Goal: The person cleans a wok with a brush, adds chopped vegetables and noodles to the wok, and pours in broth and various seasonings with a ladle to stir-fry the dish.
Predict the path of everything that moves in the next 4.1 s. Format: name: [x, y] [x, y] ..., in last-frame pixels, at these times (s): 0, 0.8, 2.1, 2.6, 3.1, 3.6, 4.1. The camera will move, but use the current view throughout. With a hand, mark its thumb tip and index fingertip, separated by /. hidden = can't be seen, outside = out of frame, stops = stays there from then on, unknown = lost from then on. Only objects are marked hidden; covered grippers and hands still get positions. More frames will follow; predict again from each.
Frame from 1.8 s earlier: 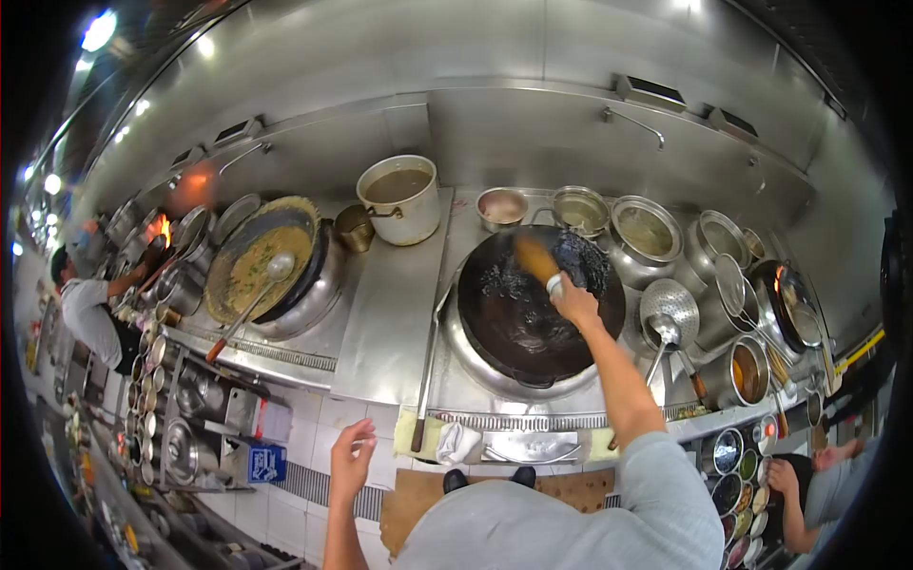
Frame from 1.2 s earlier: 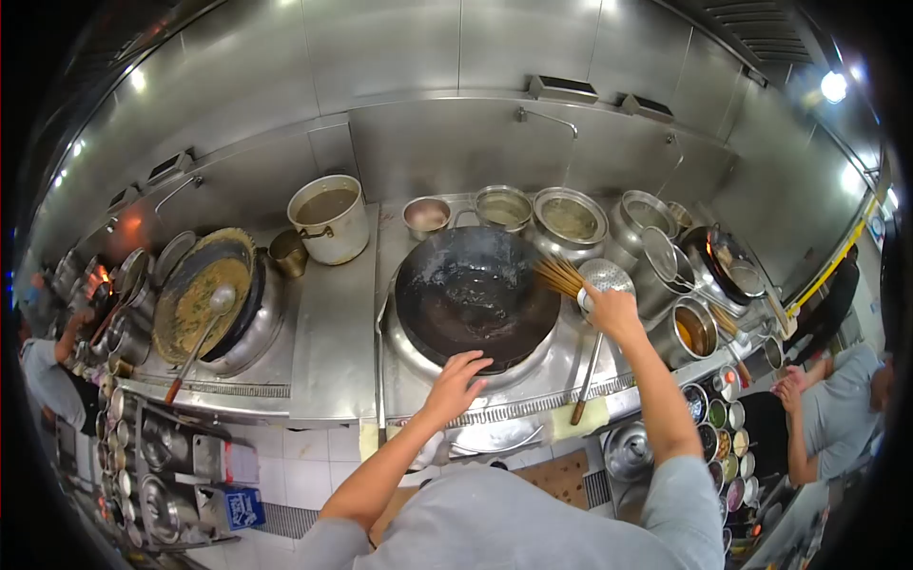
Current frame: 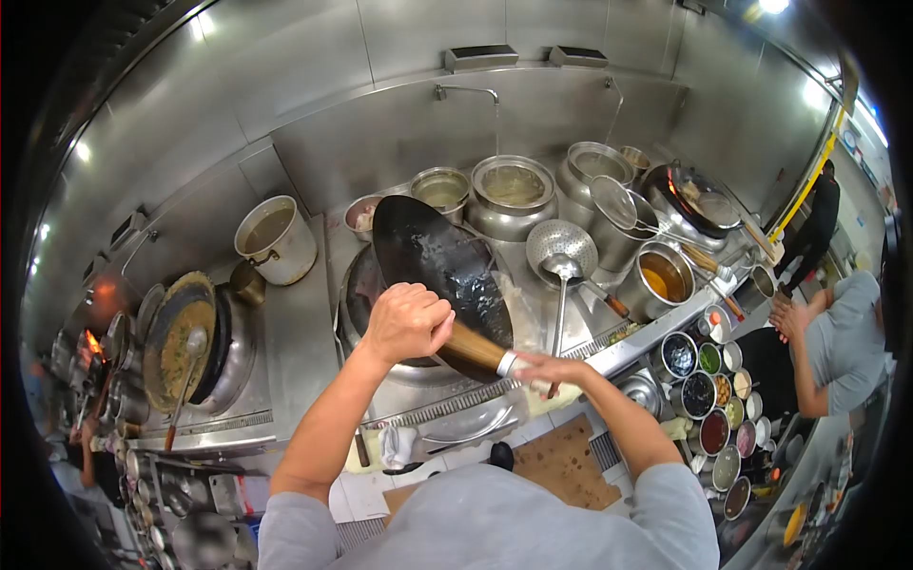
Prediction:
bamboo wok brush: [482, 353] [528, 356] [521, 326] [445, 324] [424, 302] [531, 331] [528, 360]
black wok: [441, 282] [425, 293] [419, 289] stops
left hand: [447, 309]/[432, 316] [444, 365]/[432, 370] [427, 398]/[421, 369] [338, 450]/[326, 434] [345, 455]/[335, 438] [357, 450]/[348, 432] [383, 441]/[378, 423]
right hand: [516, 365]/[512, 344] [524, 394]/[540, 371] [516, 359]/[537, 329] [474, 318]/[462, 303] [437, 308]/[437, 294] [523, 351]/[536, 339] [519, 377]/[538, 357]

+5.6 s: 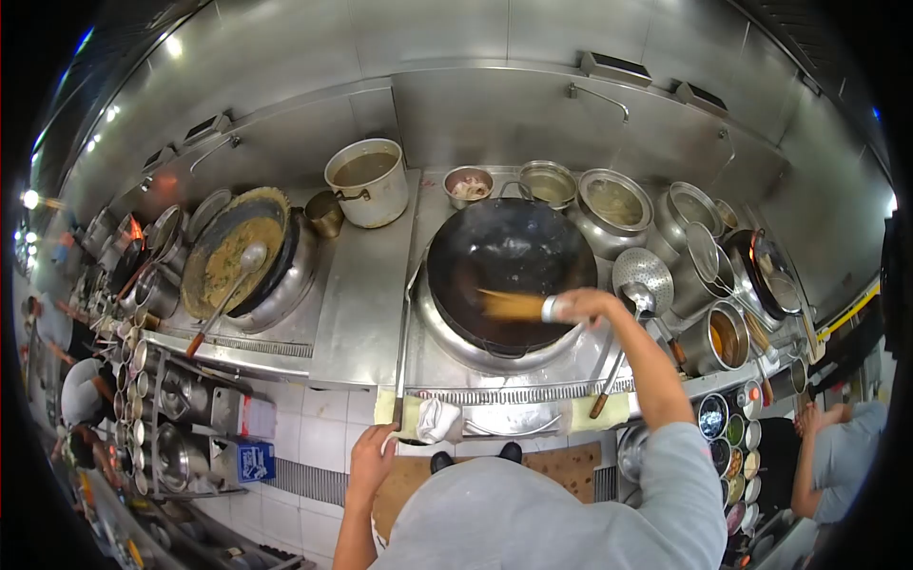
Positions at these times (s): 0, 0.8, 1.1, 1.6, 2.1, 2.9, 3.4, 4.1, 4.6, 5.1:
bamboo wok brush: [528, 308] [618, 320] [589, 370] stops
steel ladle with wooden handle: [621, 353] [621, 353] [621, 353] [621, 353] [621, 353] [621, 353] [621, 353] [627, 343] [695, 267] [688, 429]
left hand: [394, 438]/[395, 423] [490, 438]/[497, 428] [507, 444]/[514, 433] [505, 481]/[516, 475] [527, 542]/[540, 540] outside [557, 563]/[569, 558] [532, 469]/[542, 458] [555, 464]/[571, 451] [519, 380]/[522, 351]
right hand: [560, 314]/[557, 298] [609, 337]/[611, 338] [582, 401]/[593, 385] [560, 462]/[562, 449] [526, 567]/[530, 564] outside [567, 556]/[563, 560] [608, 380]/[622, 372] [683, 324]/[685, 325] [635, 486]/[642, 490]

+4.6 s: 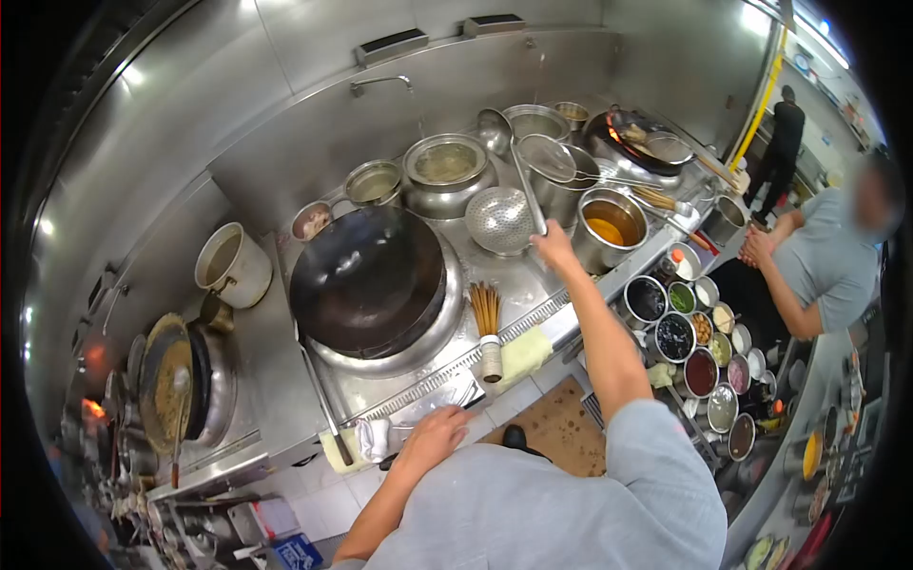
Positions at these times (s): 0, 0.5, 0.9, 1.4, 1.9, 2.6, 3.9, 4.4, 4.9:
steel ladle with wooden handle: [522, 178] [608, 329] [619, 339] [570, 254] [509, 303] [494, 207] [514, 261] [641, 254] [635, 256]
left hand: [464, 432]/[472, 413] [399, 372]/[383, 346] [405, 382]/[391, 356] [395, 373]/[379, 341] [393, 381]/[376, 348] [393, 383]/[374, 347] [396, 349]/[387, 349] [401, 372]/[382, 357] [406, 371]/[386, 354]
right hand: [530, 237]/[536, 237] [583, 411]/[593, 411] [582, 411]/[589, 414] [541, 338]/[549, 327] [517, 361]/[527, 343] [487, 259]/[499, 246] [530, 353]/[544, 319] [632, 269]/[635, 266] [626, 268]/[627, 269]

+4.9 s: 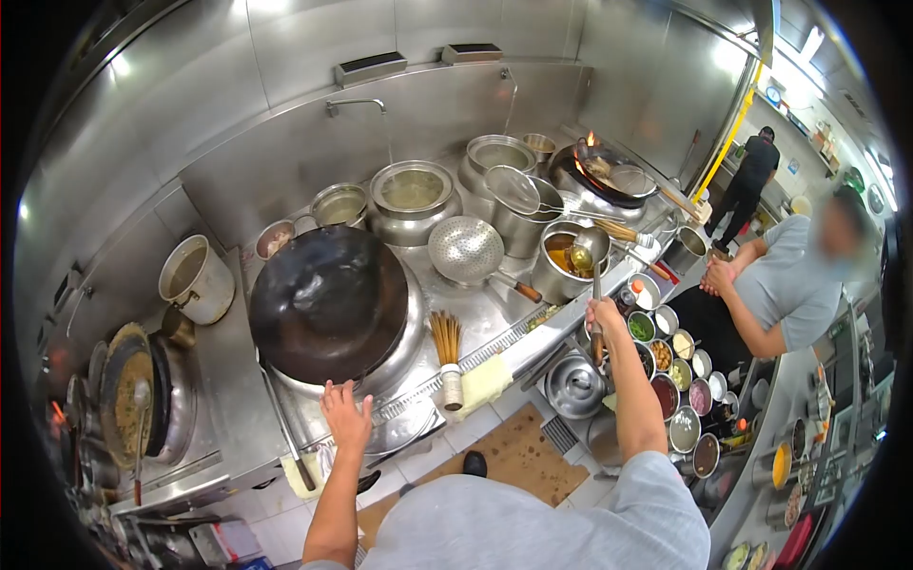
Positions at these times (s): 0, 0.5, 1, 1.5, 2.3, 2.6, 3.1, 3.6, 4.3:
steel ladle with wooden handle: [596, 288] [513, 278] [362, 322] [360, 362] stops
left hand: [369, 398]/[349, 381] [365, 389]/[344, 369] [362, 397]/[342, 376] [364, 398]/[349, 374] [457, 500]/[454, 490] [471, 508]/[466, 501] [482, 501]/[476, 495] stops
right hand: [587, 300]/[588, 300] [526, 287]/[514, 288] [385, 350]/[377, 326] [622, 385]/[623, 367] [701, 401]/[697, 399] [700, 393]/[696, 385] [693, 391]/[691, 389] [693, 391]/[692, 385] [695, 396]/[694, 396]

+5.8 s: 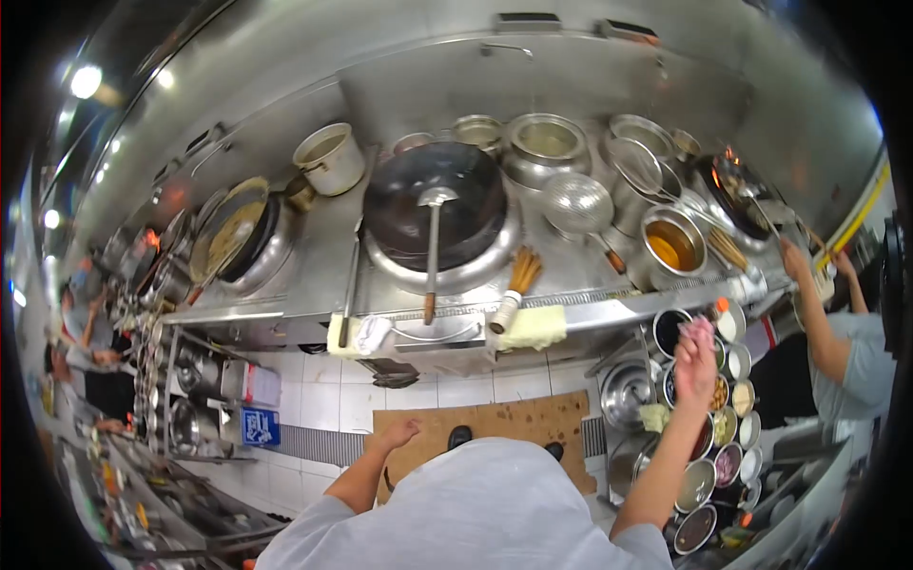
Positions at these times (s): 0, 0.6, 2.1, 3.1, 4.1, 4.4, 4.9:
steel ladle with wooden handle: [434, 249] [434, 249] [463, 243] [412, 232] [455, 251] [466, 218] [425, 231]
handful of chopped red onion: [698, 335] [443, 207] stops
left hand: [419, 426]/[421, 420] [357, 474]/[356, 473] [332, 454]/[332, 449] [321, 446]/[323, 441] [338, 450]/[340, 445] [334, 435]/[336, 431] [349, 454]/[352, 451]
right hand: [705, 330]/[701, 316] [473, 140]/[487, 135] [517, 281]/[516, 250] [419, 270]/[427, 242] [483, 287]/[484, 258] [448, 256]/[468, 240] [436, 271]/[440, 243]

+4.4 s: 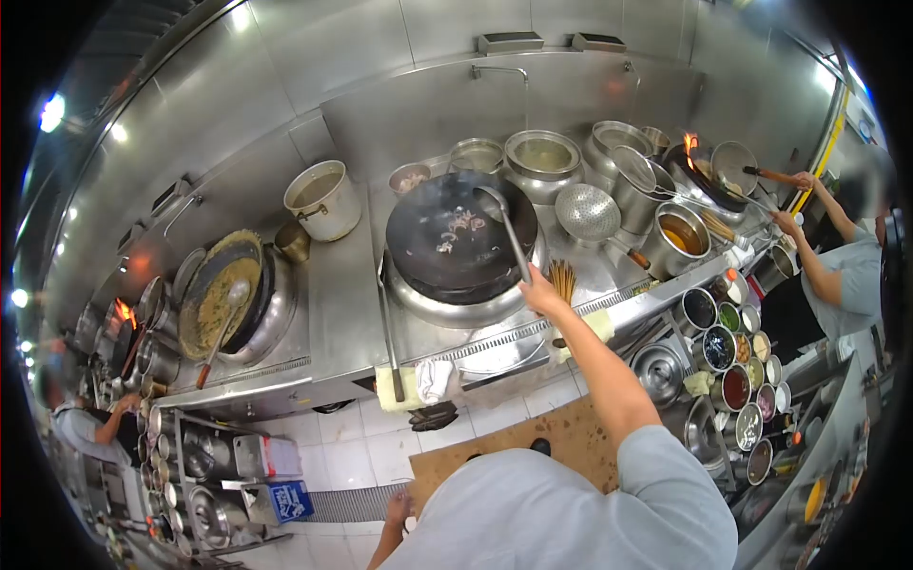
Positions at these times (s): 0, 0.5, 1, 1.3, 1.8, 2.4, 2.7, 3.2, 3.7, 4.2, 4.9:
black wok: [462, 235] [462, 235] [462, 235] [462, 235] [462, 235] [466, 248] [482, 290] [497, 315] stops
steel ladle with wooden handle: [514, 242] [477, 262] [549, 259] [602, 253] [608, 282] stops
small steel vegetable bowl: hidden hidden outside outside outside outside outside outside outside [712, 566] [514, 330]
chopped cabbage and vegetables: hidden hidden hidden hidden hidden outside outside outside outside [713, 569] [484, 390]
left hand: [409, 494]/[409, 490] [429, 508]/[430, 504] [411, 485]/[413, 483] [435, 451]/[435, 445] [510, 397]/[511, 381] [495, 304]/[485, 301] [527, 384]/[517, 386] [590, 461]/[592, 449] [501, 539]/[504, 528] [454, 548]/[453, 539] [391, 550]/[391, 543]
right hand: [518, 283]/[529, 264] [515, 300]/[511, 271] [580, 308]/[580, 279] [607, 296]/[617, 274] [634, 371]/[642, 353] outside/[600, 567] [614, 556]/[618, 545] outside/[658, 558] outside outside [560, 346]/[529, 355]

